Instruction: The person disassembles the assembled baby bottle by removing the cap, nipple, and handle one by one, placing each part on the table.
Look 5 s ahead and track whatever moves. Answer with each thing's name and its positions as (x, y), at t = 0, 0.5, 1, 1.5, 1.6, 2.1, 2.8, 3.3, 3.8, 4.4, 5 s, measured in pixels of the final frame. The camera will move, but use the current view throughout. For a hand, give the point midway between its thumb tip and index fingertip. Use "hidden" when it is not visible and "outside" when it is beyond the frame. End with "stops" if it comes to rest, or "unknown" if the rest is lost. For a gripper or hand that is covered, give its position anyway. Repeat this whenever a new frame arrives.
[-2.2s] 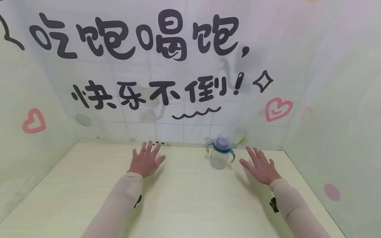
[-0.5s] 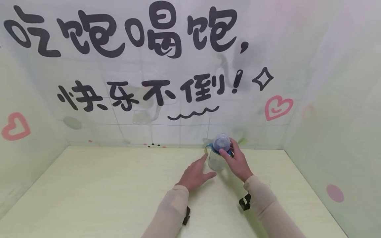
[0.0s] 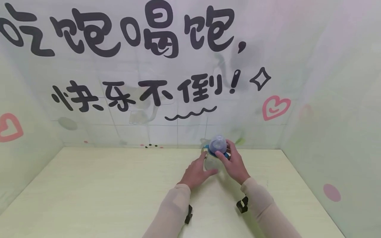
clear baby bottle body: (213, 163) (212, 163) (211, 162) (209, 161) (207, 161) (204, 162) (201, 167) stops
translucent bottle cap: (218, 144) (218, 146) (217, 146) (218, 144) (219, 144) (217, 145) (219, 153) (220, 156) (221, 156) (220, 156) (227, 150)
nipple with dark blue collar: (217, 149) (216, 150) (216, 150) (216, 148) (216, 148) (214, 149) (215, 156) (216, 159) (216, 159) stops
light blue handle ring: (214, 153) (213, 155) (213, 155) (212, 153) (211, 153) (209, 154) (209, 161) stops
left hand: (207, 159) (208, 157) (209, 157) (206, 154) (204, 154) (200, 156) (200, 162) (201, 164) (201, 163) (201, 163) (199, 162)
right hand: (214, 146) (213, 147) (213, 147) (213, 146) (213, 146) (211, 148) (210, 154) (213, 156) (214, 157) (213, 156) (220, 151)

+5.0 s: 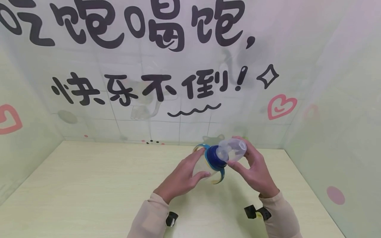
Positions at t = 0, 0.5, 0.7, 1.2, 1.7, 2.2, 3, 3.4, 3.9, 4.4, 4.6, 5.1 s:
clear baby bottle body: (204, 167) (201, 165) (200, 164) (198, 163) (196, 162) (195, 162) (196, 161) (196, 161) (200, 164) stops
translucent bottle cap: (233, 149) (244, 144) (242, 144) (229, 154) (218, 171) (212, 183) (210, 183) stops
nipple with dark blue collar: (217, 156) (214, 154) (213, 152) (211, 150) (210, 150) (209, 150) (209, 149) (210, 149) (214, 152) stops
light blue handle ring: (211, 161) (208, 160) (207, 158) (205, 156) (204, 156) (203, 156) (204, 156) (204, 156) (207, 158) stops
left hand: (202, 160) (199, 158) (197, 157) (195, 155) stops
right hand: (224, 150) (236, 145) (234, 146) (219, 154) (205, 169) (201, 179) (201, 180) (211, 162) (212, 152) (209, 155) stops

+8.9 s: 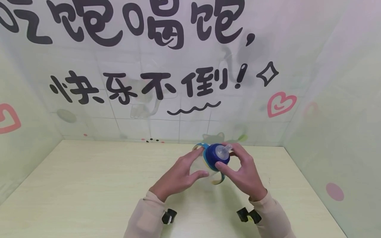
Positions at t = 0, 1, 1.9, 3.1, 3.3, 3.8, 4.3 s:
nipple with dark blue collar: (218, 155) (223, 158) (222, 154) (223, 155) (223, 156) (228, 154) (238, 148)
right hand: (213, 154) (218, 155) (213, 153) (215, 154) (216, 155) (220, 153) (229, 147)

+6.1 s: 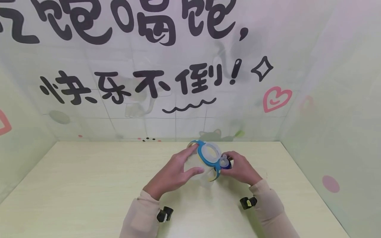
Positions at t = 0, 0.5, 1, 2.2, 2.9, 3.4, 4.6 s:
nipple with dark blue collar: (225, 164) (224, 167) (220, 171) (218, 175) stops
light blue handle ring: (207, 156) (207, 156) (207, 156) (205, 154) (202, 148) hidden (204, 144)
left hand: (196, 156) (196, 156) (196, 157) (193, 154) (192, 149) unknown
right hand: (215, 163) (214, 169) (212, 173) (212, 164) (205, 161) (203, 159) (207, 157)

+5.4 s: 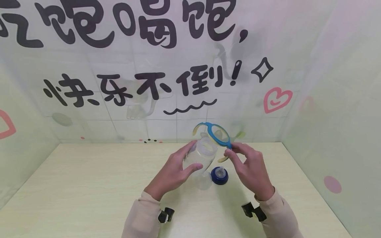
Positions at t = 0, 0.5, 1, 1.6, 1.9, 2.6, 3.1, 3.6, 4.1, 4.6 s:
light blue handle ring: (218, 136) (221, 135) (222, 139) (223, 146) (223, 150) (223, 153) (223, 154) (223, 156) (223, 156) (214, 154)
right hand: (220, 150) (223, 148) (224, 150) (224, 155) (224, 157) (225, 161) (226, 163) (226, 163) (226, 159) (210, 147)

